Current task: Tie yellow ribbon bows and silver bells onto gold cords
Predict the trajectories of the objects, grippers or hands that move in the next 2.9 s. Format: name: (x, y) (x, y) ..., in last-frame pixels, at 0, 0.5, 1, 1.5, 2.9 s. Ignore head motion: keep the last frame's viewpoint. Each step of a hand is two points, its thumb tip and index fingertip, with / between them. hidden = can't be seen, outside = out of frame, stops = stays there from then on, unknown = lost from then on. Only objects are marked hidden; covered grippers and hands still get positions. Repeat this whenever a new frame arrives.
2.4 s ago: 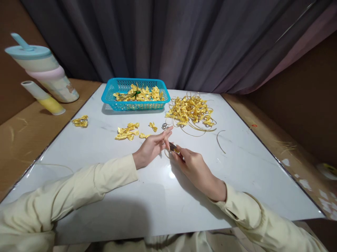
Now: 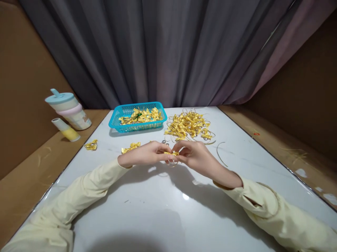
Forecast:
yellow bow on gold cord loop: (171, 154) (169, 154) (173, 157) (173, 147) (173, 147)
left hand: (176, 157)/(175, 161) (169, 155)/(167, 162) (174, 149)/(178, 153) (173, 150)/(177, 150) (174, 150)/(178, 149)
right hand: (172, 156)/(173, 155) (180, 154)/(175, 143) (180, 149)/(172, 141) (185, 146)/(173, 133) (184, 144)/(175, 133)

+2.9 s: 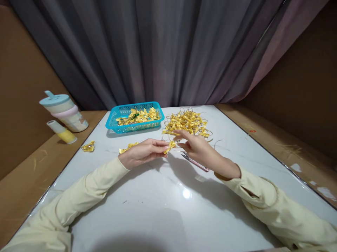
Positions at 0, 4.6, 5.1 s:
left hand: (172, 149)/(175, 149) (97, 82)/(109, 90) (70, 61)/(86, 91)

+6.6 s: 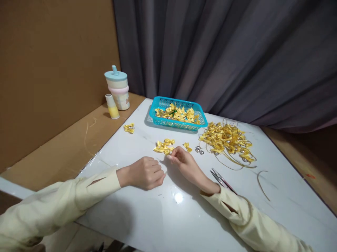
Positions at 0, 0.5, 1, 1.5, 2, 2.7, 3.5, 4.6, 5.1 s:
pink-handled thread snips: (223, 182) (218, 179) (214, 177) (210, 174) (210, 174) (209, 174) (207, 171) (208, 172) (208, 173)
short gold cord: (166, 155) (191, 150) (212, 174) (222, 176) (231, 178) (225, 183) (218, 173) (220, 179) (230, 177)
left hand: (164, 174)/(155, 178) (193, 154)/(201, 165) (229, 164)/(233, 175) (247, 193)/(243, 206) (241, 179)/(236, 187) (242, 194)/(235, 196) (230, 178)/(225, 181) (234, 174)/(238, 180) (244, 176)/(242, 184)
right hand: (168, 155)/(172, 158) (191, 155)/(194, 150) (241, 177)/(239, 171) (253, 195)/(238, 186) (248, 194)/(233, 192) (243, 184)/(239, 195) (229, 185)/(232, 195) (238, 187)/(231, 191) (244, 184)/(232, 181)

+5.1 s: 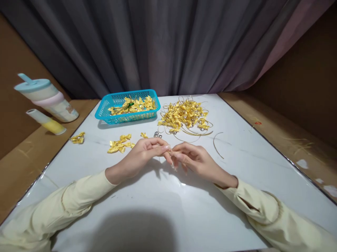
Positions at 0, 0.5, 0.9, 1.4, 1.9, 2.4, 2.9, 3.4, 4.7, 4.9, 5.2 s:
left hand: (171, 147)/(172, 155) (172, 151)/(172, 159) (170, 152)/(171, 158) (168, 152)/(170, 157) (171, 149)/(169, 160) (168, 154)/(171, 154) (166, 158)/(170, 149) (164, 158)/(170, 152) (166, 153)/(167, 154) stops
right hand: (175, 154)/(170, 155) (176, 154)/(176, 160) (178, 153)/(173, 153) (174, 154)/(170, 156) (176, 157)/(168, 154) (176, 156)/(169, 153) (174, 157)/(168, 155) (172, 157)/(168, 157) (177, 155)/(173, 155) stops

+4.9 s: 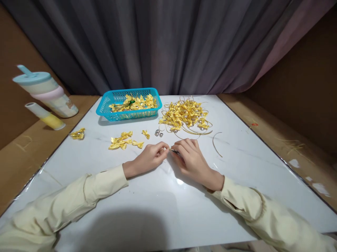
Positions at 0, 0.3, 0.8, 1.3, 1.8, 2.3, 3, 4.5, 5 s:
pink-handled thread snips: (175, 151) (175, 151) (174, 151) (173, 151) (172, 151) (175, 152) (175, 152) (176, 165) (176, 165)
short gold cord: (170, 149) (170, 149) (170, 149) (170, 148) (168, 147) (163, 146) (162, 146) (172, 156) (172, 156)
left hand: (167, 151)/(168, 153) (168, 152)/(170, 153) (169, 152)/(169, 153) (169, 152)/(170, 152) (166, 149)/(170, 145) (166, 149)/(170, 143) (165, 149)/(170, 141) (170, 156)/(166, 162) (171, 157)/(166, 164)
right hand: (175, 153)/(172, 152) (174, 152)/(173, 154) (175, 154)/(171, 153) (175, 152)/(172, 153) (175, 151)/(173, 152) (174, 156)/(170, 146) (168, 157)/(169, 163) (177, 157)/(174, 162) (174, 155)/(174, 165)

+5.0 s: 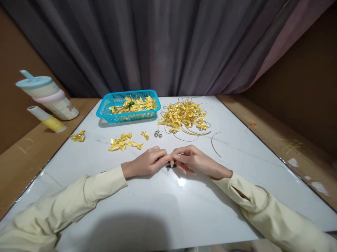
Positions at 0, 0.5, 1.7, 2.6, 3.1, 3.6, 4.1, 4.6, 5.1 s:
left hand: (169, 157)/(165, 165) (169, 158)/(165, 166) (169, 161)/(173, 158) (168, 157)/(167, 158) (168, 153)/(170, 156) stops
right hand: (172, 155)/(173, 166) (172, 159)/(171, 166) (171, 159)/(174, 167) (173, 154)/(173, 162) (175, 154)/(168, 154) (177, 155)/(168, 152) (175, 154)/(170, 154) (172, 154)/(170, 155) (177, 150)/(173, 153)

